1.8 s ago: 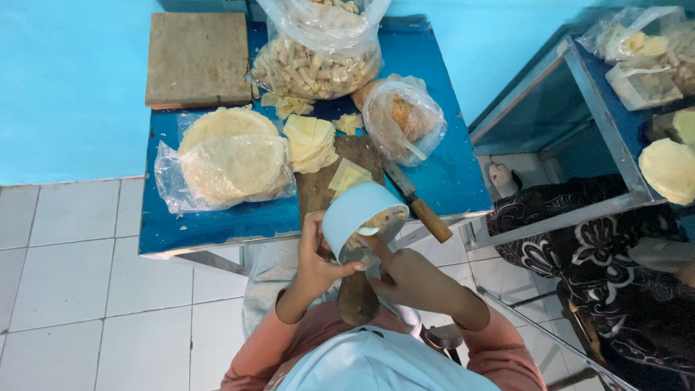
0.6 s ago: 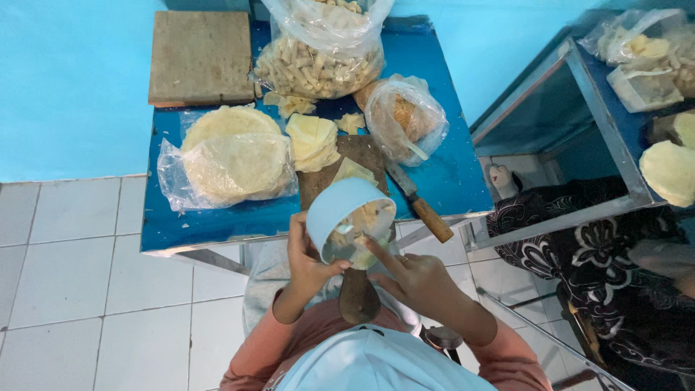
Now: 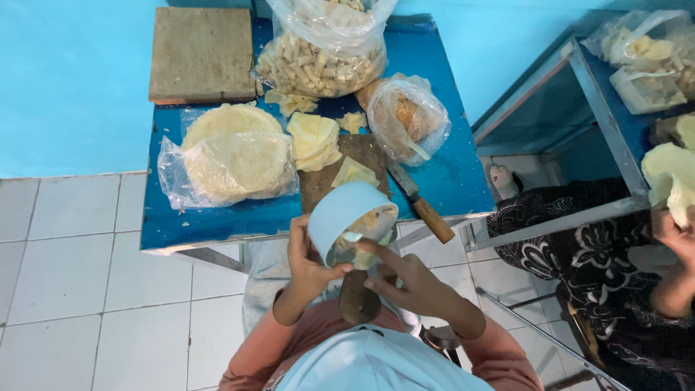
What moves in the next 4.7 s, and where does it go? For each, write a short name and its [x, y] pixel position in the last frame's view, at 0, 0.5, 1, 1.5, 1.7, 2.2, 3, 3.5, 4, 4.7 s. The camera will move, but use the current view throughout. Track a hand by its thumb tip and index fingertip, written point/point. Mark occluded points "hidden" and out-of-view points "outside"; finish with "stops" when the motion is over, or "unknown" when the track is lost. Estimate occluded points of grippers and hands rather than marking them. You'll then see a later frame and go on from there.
light blue bowl of paste with white spoon: [352, 225] [347, 222] [351, 226] [341, 213] [353, 216] [455, 174] stops
left hand: [352, 269]/[321, 219] [348, 266]/[316, 218] [353, 271]/[319, 222] [338, 254]/[311, 213] [333, 245]/[324, 211] [339, 213]/[335, 187] [356, 268]/[362, 253] stops
right hand: [372, 285]/[365, 241] [359, 287]/[365, 237] [362, 288]/[362, 241] [405, 279]/[380, 238] [380, 271]/[436, 202] [436, 200]/[531, 154] [389, 245]/[367, 234] [398, 241]/[376, 226] [396, 231]/[362, 228] [393, 216]/[363, 204]

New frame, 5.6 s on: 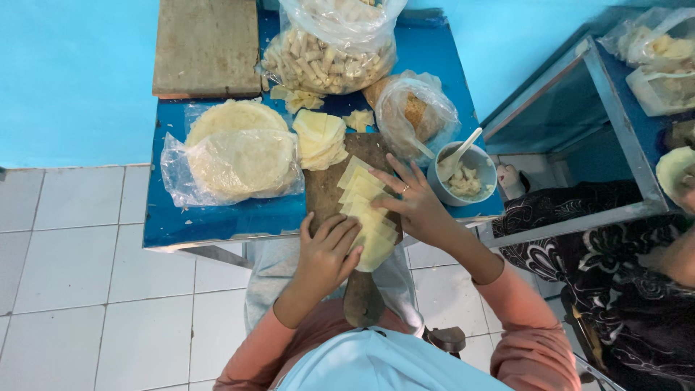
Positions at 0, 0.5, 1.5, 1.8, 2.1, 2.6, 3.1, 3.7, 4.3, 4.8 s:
left hand: [360, 248]/[359, 225] [358, 245]/[357, 221] [358, 244]/[357, 222] [357, 244]/[356, 222] [357, 244]/[356, 222] [353, 223]/[351, 202] stops
right hand: [398, 209]/[376, 206] [390, 217]/[365, 204] [393, 204]/[366, 191] [391, 209]/[364, 200] [394, 207]/[372, 204] [394, 199]/[362, 183] [390, 196]/[365, 180] [394, 194]/[372, 181] [389, 186]/[364, 170] [388, 182]/[370, 167]

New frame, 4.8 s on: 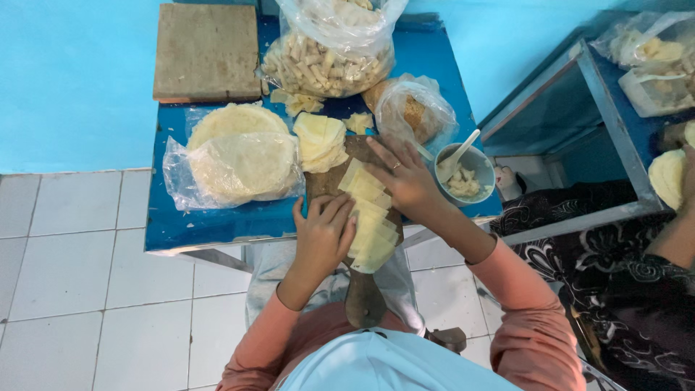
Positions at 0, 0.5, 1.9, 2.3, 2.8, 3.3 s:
left hand: [353, 220]/[352, 202] [355, 220]/[352, 202] [352, 218]/[352, 200] [346, 217]/[347, 199] [348, 234]/[343, 213] [364, 261]/[355, 252]
right hand: [386, 185]/[368, 170] [391, 180]/[369, 170] [393, 176]/[382, 147] [424, 182]/[450, 130] [425, 147]/[420, 118] [430, 130]/[431, 99]

